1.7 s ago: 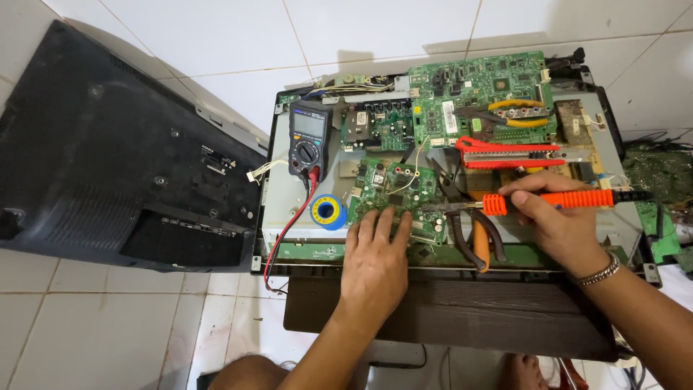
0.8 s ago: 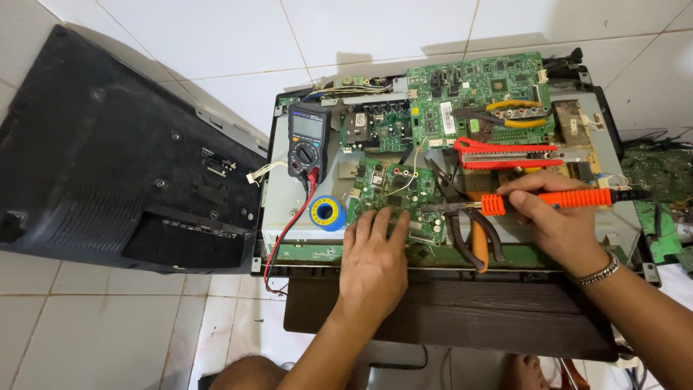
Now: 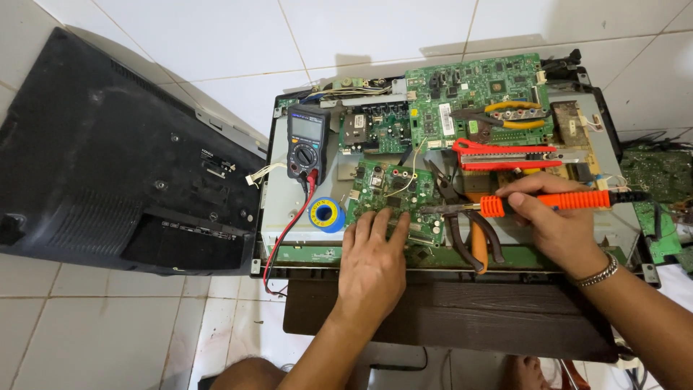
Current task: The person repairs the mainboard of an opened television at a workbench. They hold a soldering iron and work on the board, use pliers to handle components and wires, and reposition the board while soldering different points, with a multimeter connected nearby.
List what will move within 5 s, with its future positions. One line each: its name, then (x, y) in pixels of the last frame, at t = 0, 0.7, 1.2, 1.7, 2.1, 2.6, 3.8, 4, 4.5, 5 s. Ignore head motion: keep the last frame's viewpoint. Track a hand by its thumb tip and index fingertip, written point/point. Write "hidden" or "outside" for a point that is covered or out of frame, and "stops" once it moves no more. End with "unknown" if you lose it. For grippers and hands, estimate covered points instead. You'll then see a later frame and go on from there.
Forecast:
orange soldering iron: (535, 203) (535, 202) (536, 201) (535, 202) (535, 201) (534, 201) (532, 210) stops
right hand: (513, 198)/(503, 195) (514, 197)/(504, 195) (513, 197)/(504, 195) (514, 197)/(504, 194) (514, 196)/(504, 194) (513, 198)/(504, 194) (510, 207)/(503, 202) stops

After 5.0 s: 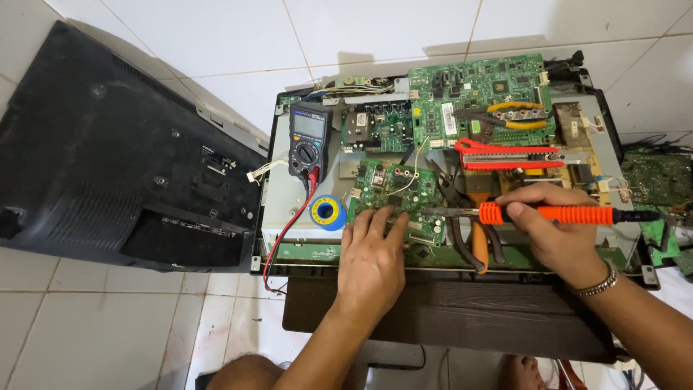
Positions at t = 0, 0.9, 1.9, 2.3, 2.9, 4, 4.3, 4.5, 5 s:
orange soldering iron: (536, 214) (535, 218) (535, 218) (535, 218) (535, 217) (534, 223) (531, 228) (532, 229) (529, 238)
right hand: (513, 209)/(505, 203) (510, 213)/(504, 206) (510, 213)/(504, 205) (512, 212)/(504, 206) (511, 212)/(505, 205) (510, 218)/(503, 209) (503, 225)/(500, 214) (504, 227)/(500, 216) (496, 233)/(495, 223)

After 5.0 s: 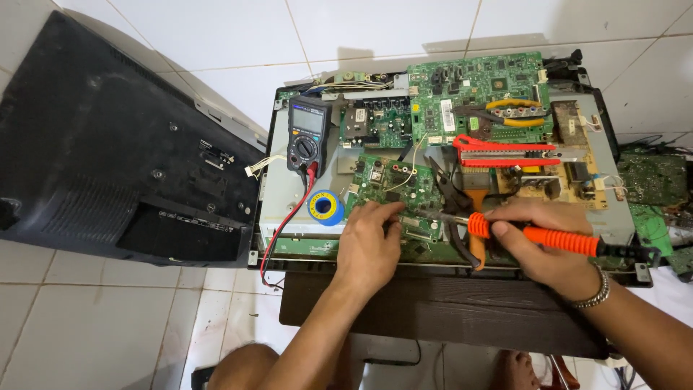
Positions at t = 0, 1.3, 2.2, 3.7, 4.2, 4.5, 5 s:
orange soldering iron: (526, 234) (526, 241) (572, 210) (453, 235) (478, 208) (545, 203) (531, 220)
blue solder wire spool: (325, 207) (325, 207) hidden (411, 265) (394, 256) (375, 236) (385, 241)
left hand: (393, 229)/(401, 209) (390, 230)/(398, 206) (362, 209)/(355, 183) (430, 243)/(430, 238) (419, 246)/(410, 230) (384, 229)/(381, 225) (388, 231)/(385, 237)
right hand: (494, 229)/(493, 219) (496, 237)/(493, 225) (568, 202)/(560, 193) (415, 232)/(428, 216) (458, 213)/(455, 194) (536, 203)/(538, 182) (511, 216)/(520, 210)

